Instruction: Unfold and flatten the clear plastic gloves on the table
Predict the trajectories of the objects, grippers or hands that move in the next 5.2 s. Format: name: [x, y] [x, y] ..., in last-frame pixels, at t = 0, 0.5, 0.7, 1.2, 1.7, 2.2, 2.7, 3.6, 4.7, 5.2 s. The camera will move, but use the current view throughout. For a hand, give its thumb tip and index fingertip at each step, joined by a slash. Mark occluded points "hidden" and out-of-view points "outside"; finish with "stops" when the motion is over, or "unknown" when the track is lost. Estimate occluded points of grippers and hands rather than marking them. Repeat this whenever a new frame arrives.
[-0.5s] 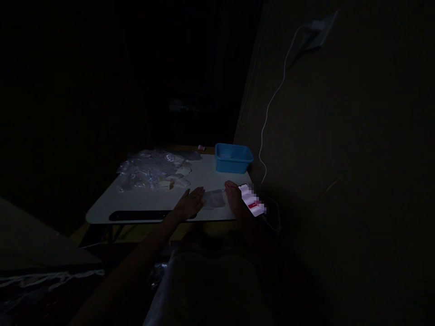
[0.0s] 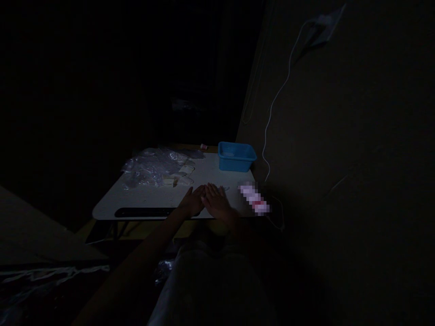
right hand: [202, 198]/[204, 187] [210, 199]/[211, 190] [214, 197]/[215, 188] [224, 190]/[226, 181] [207, 200]/[208, 190] [221, 196]/[222, 187] [220, 193]/[220, 184] [225, 194]/[225, 188] [214, 198]/[215, 189] [222, 194]/[225, 185]

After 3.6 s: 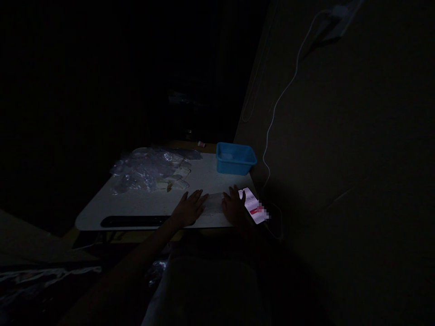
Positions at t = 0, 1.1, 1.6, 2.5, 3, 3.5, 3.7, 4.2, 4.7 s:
clear plastic glove: [213, 204] [209, 204] [212, 204] [209, 204] [210, 203] [207, 204] [206, 204] [204, 205] [210, 204]
right hand: [223, 200]/[222, 194] [210, 205]/[212, 195] [220, 200]/[223, 191] [215, 205]/[218, 193] [215, 205]/[217, 193] [217, 204]/[219, 193] [213, 204]/[215, 191] [209, 208]/[210, 196] [223, 195]/[222, 190]

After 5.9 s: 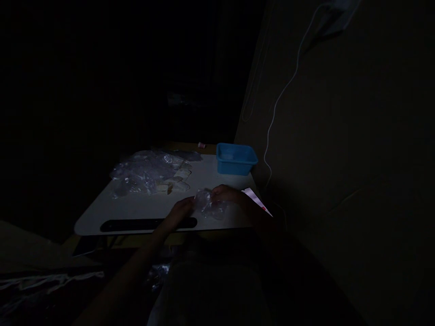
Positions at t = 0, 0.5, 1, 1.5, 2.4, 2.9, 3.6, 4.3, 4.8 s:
left hand: [195, 199]/[198, 200] [207, 192]/[207, 195] [208, 195]/[205, 200] [203, 196]/[204, 198] [208, 202]/[213, 192] [206, 206]/[209, 194] [206, 207]/[211, 194] [206, 208]/[204, 194] [212, 216]/[211, 196]
right hand: [210, 200]/[209, 201] [211, 202]/[214, 201] [214, 198]/[216, 201] [216, 197]/[216, 199] [218, 197]/[215, 188] [206, 205]/[208, 192] stops

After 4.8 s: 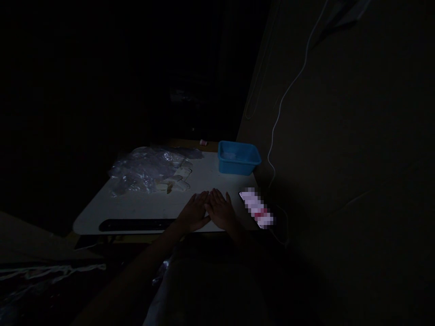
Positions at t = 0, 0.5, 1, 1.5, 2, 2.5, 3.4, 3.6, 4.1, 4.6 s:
left hand: [212, 217]/[212, 196] [211, 216]/[206, 196] [206, 213]/[207, 197] [210, 205]/[211, 193] [213, 208]/[210, 195] [210, 208]/[209, 195] [201, 198]/[203, 194] [199, 196]/[199, 200] [201, 198]/[203, 200] [195, 196]/[196, 188]
right hand: [206, 205]/[209, 193] [207, 204]/[210, 190] [203, 209]/[206, 196] [202, 214]/[205, 195] [204, 216]/[207, 195] [218, 199]/[214, 190] [214, 198]/[214, 200] [212, 199]/[213, 203] [211, 197]/[212, 205] [216, 198]/[216, 185]

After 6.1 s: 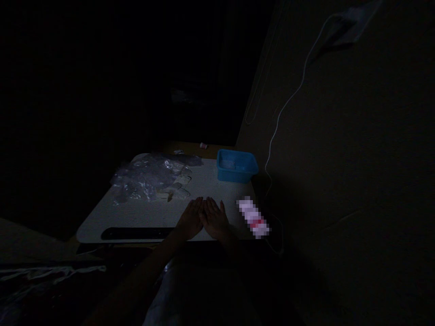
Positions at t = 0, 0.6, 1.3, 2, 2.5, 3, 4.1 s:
clear plastic glove: hidden hidden [207, 206] [208, 193] [211, 206] stops
left hand: [203, 218]/[206, 203] [203, 218]/[204, 203] [201, 211]/[202, 197] [192, 202]/[189, 191] [203, 209]/[206, 197] [202, 212]/[204, 201] [206, 214]/[209, 203]
right hand: [200, 214]/[202, 202] [200, 214]/[202, 202] [209, 205]/[207, 198] [214, 194]/[209, 190] [220, 214]/[213, 204] [207, 213]/[210, 200] [207, 215]/[210, 200]

